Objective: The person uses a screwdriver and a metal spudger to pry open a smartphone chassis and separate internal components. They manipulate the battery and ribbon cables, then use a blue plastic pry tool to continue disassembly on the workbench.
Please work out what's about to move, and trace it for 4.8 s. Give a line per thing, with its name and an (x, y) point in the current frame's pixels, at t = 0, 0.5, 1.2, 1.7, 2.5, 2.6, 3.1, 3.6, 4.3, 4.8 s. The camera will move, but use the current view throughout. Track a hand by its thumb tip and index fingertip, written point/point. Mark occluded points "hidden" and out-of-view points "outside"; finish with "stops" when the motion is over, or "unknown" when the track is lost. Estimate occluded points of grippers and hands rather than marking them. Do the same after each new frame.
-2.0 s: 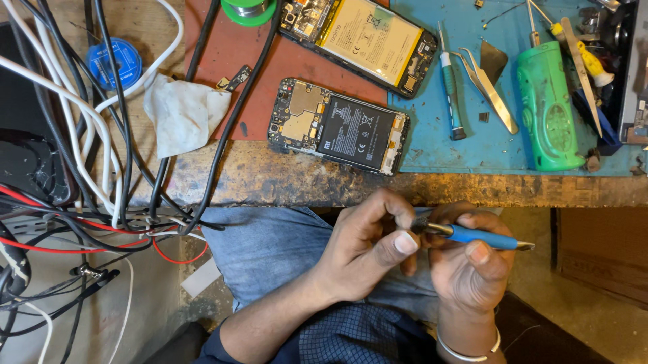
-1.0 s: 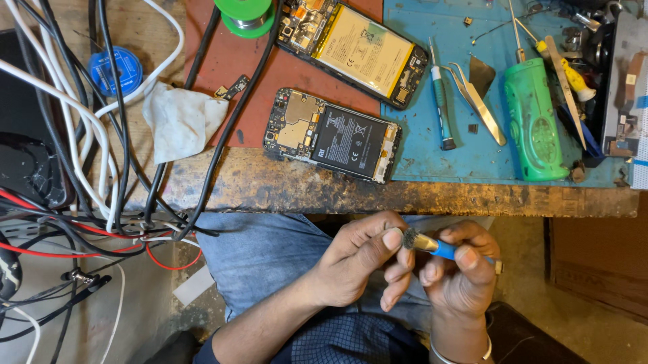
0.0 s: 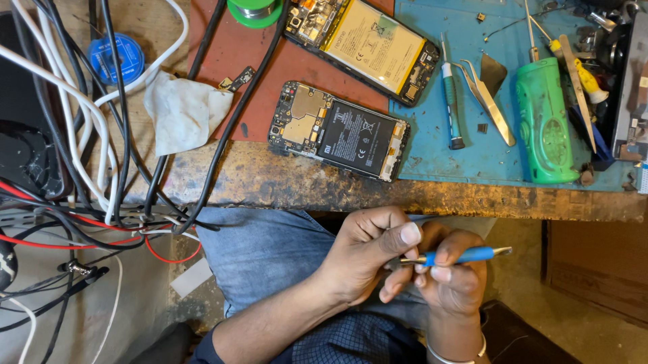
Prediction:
blue-handled metal spudger: (458, 257) (459, 231) (450, 225) (454, 225) (459, 230) (465, 232) (463, 231) (458, 230) (457, 244) (465, 240)
left hand: (405, 227)/(409, 252) (414, 262)/(441, 249) (396, 247)/(428, 241) (403, 246)/(429, 243) (401, 247)/(424, 243) (399, 244)/(422, 241) (395, 250)/(415, 250) (387, 254)/(415, 256) (398, 264)/(395, 261) (406, 262)/(418, 250)
right hand: (445, 270)/(444, 264) (471, 245)/(446, 226) (464, 234)/(437, 220) (464, 236)/(440, 222) (463, 244)/(442, 222) (459, 250)/(441, 224) (447, 242)/(431, 227) (450, 241)/(429, 231) (426, 261)/(422, 244) (448, 256)/(437, 238)

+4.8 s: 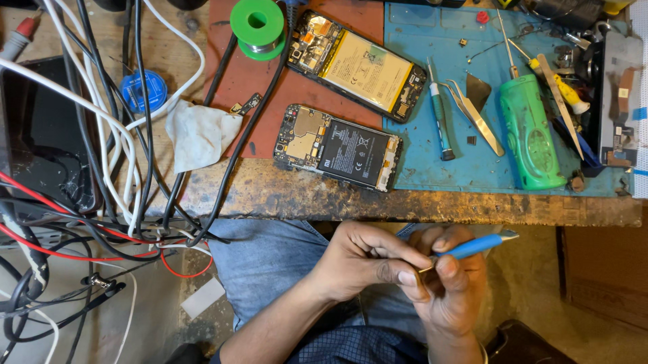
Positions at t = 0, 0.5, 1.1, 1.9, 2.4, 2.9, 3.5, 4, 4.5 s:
blue-handled metal spudger: (468, 250) (462, 268) (458, 266) (462, 257) (463, 273) (457, 275) (432, 269) (421, 224) (411, 212)
left hand: (410, 273)/(422, 261) (385, 238)/(388, 249) (390, 253)/(391, 279) (409, 299)/(392, 318) (391, 275)/(372, 283) (319, 225)/(288, 196) (321, 188)/(271, 85) (324, 197)/(285, 105) (331, 205)/(287, 106)
right hand: (451, 265)/(441, 249) (424, 268)/(434, 247) (433, 280)/(426, 252) (457, 287)/(429, 272) (435, 288)/(428, 263) (415, 274)/(425, 254) (383, 241)/(405, 228) (377, 196)/(392, 181) (371, 188)/(392, 172)

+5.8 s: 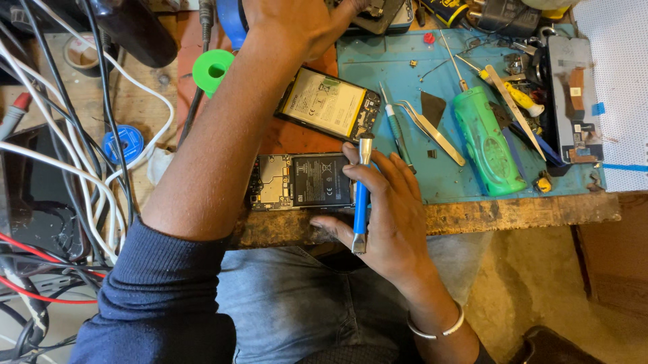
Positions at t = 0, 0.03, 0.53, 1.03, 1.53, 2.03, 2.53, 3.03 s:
blue-handled metal spudger: (361, 198) (361, 198) (361, 195) (373, 197) (376, 187) (389, 190) (384, 189) (387, 208)
opened phone with black battery: (307, 181) (307, 181) (307, 180) (311, 181) (314, 181) (322, 173) (319, 171) (325, 180)
right hand: (314, 221)/(353, 169) (315, 220)/(353, 169) (318, 211)/(356, 166) (323, 215)/(370, 167) (323, 226)/(376, 158) (341, 197)/(380, 161) (338, 192)/(371, 155) (344, 207)/(373, 177)

